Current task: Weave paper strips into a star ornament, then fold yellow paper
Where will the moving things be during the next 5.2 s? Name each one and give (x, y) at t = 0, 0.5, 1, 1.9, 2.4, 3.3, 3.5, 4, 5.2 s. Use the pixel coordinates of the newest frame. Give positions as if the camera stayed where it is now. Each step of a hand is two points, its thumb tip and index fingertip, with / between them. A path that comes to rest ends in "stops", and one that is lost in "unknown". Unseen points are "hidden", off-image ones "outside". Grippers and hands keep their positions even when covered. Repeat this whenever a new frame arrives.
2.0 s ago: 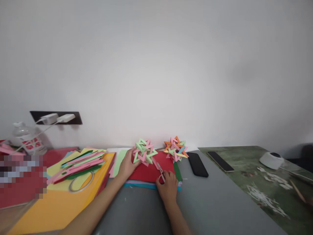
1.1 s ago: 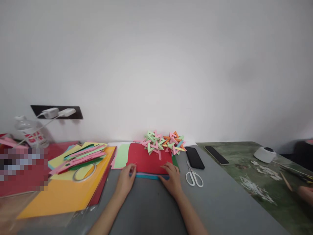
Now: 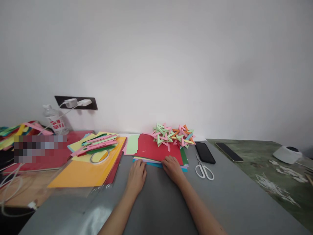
left hand: (144, 169)/(149, 165) (147, 170)/(150, 163) (146, 171)/(150, 162) (151, 150)/(152, 153) (149, 151)/(150, 149) (154, 152)/(152, 150) (150, 151)/(151, 149) (148, 150)/(144, 150) (139, 147)/(142, 149)
right hand: (163, 163)/(162, 166) (161, 164)/(157, 163) (157, 160)/(158, 157) (162, 154)/(163, 155) (162, 153)/(164, 156) (158, 155)/(160, 156) (159, 151)/(161, 156) (159, 151)/(162, 157) (158, 154)/(160, 157)

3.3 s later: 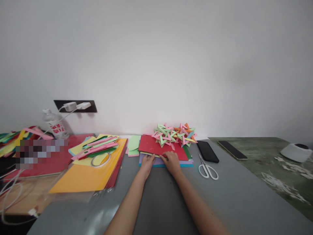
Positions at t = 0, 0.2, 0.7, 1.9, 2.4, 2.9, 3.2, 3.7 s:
left hand: (156, 153)/(154, 151) (152, 151)/(153, 150) (149, 151)/(146, 151) (140, 148)/(143, 150) (141, 149)/(143, 151) (141, 149)/(140, 149) (142, 149)/(140, 148) (149, 151)/(149, 150)

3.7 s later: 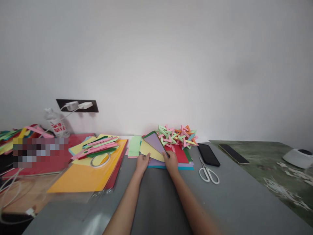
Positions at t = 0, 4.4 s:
large yellow paper sheet: (152, 152) (151, 198)
left hand: (149, 153)/(150, 152) (131, 193)/(136, 190)
right hand: (164, 152)/(164, 154) (144, 191)/(136, 187)

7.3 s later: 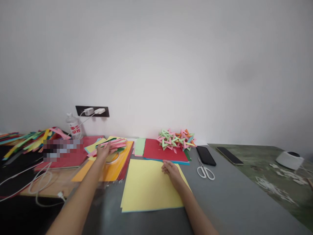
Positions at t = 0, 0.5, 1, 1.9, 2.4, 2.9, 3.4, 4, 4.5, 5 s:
large yellow paper sheet: (154, 184) (159, 183) (157, 184) (169, 184) (168, 182) (170, 183) (171, 183) (170, 182) (171, 183) (166, 182)
light blue paper sheet: (152, 211) hidden hidden (148, 190) (148, 190) (148, 180) (149, 179) (149, 178) (149, 180) (142, 194)
left hand: (112, 142)/(107, 140) (137, 205)/(135, 184) (130, 203)/(125, 189) (146, 194)/(144, 183) (152, 200)/(148, 185) (153, 202)/(152, 187) (152, 201)/(152, 187) (152, 201)/(151, 187) (152, 201)/(151, 188) (144, 194)/(133, 179)
right hand: (165, 163)/(163, 162) (147, 205)/(149, 177) (149, 210)/(151, 192) (153, 182)/(154, 194) (154, 184)/(156, 196) (153, 187)/(153, 188) (154, 186)/(154, 189) (154, 186)/(153, 189) (156, 186)/(155, 188) (151, 201)/(150, 189)

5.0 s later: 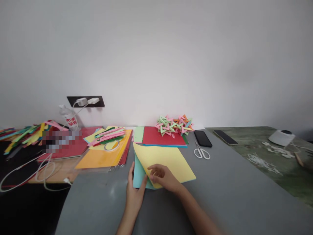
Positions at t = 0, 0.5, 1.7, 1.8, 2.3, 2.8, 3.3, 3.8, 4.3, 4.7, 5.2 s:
large yellow paper sheet: (164, 164) (178, 157) (160, 193) (161, 194) (161, 196) (160, 197) (160, 200) (160, 202) stops
light blue paper sheet: (140, 175) (154, 169) (130, 158) stops
narrow yellow paper half-sheets: hidden hidden (157, 172) (158, 171) (157, 173) (161, 166) (159, 165) (157, 167) (154, 183) (162, 156) (157, 163)
left hand: (144, 175)/(133, 163) (133, 173)/(128, 162) (141, 158)/(138, 151) (141, 159)/(138, 153) (139, 160)/(139, 155) (141, 158)/(137, 150) (148, 156)/(149, 150) (144, 155)/(145, 152) (141, 156)/(146, 153) (140, 153)/(148, 152) (145, 156)/(146, 151)
right hand: (150, 180)/(149, 171) (183, 150)/(182, 157) (170, 156)/(170, 147) (172, 155)/(170, 147) (171, 157)/(170, 152) (180, 150)/(177, 148) (180, 150)/(169, 149) (172, 162)/(166, 157) (168, 185)/(164, 169) (171, 161)/(173, 146) (168, 175)/(163, 149)

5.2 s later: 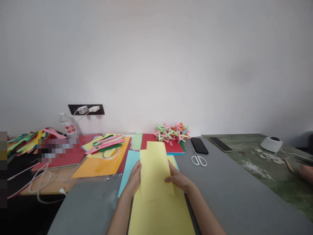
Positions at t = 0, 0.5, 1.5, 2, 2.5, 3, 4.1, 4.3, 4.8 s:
narrow yellow paper half-sheets: (156, 170) (158, 176) (158, 178) (157, 178) (158, 178) (158, 178) (159, 178) (158, 178) (160, 180)
left hand: (143, 163)/(145, 158) (150, 169)/(146, 156) (146, 166)/(144, 157) unknown
right hand: (166, 182)/(161, 156) (161, 170)/(162, 162) (163, 176)/(161, 162) (161, 173)/(161, 164) (162, 168)/(161, 165) (162, 168)/(161, 166) (161, 168)/(161, 166) (162, 168)/(161, 166) (164, 167)/(162, 164)

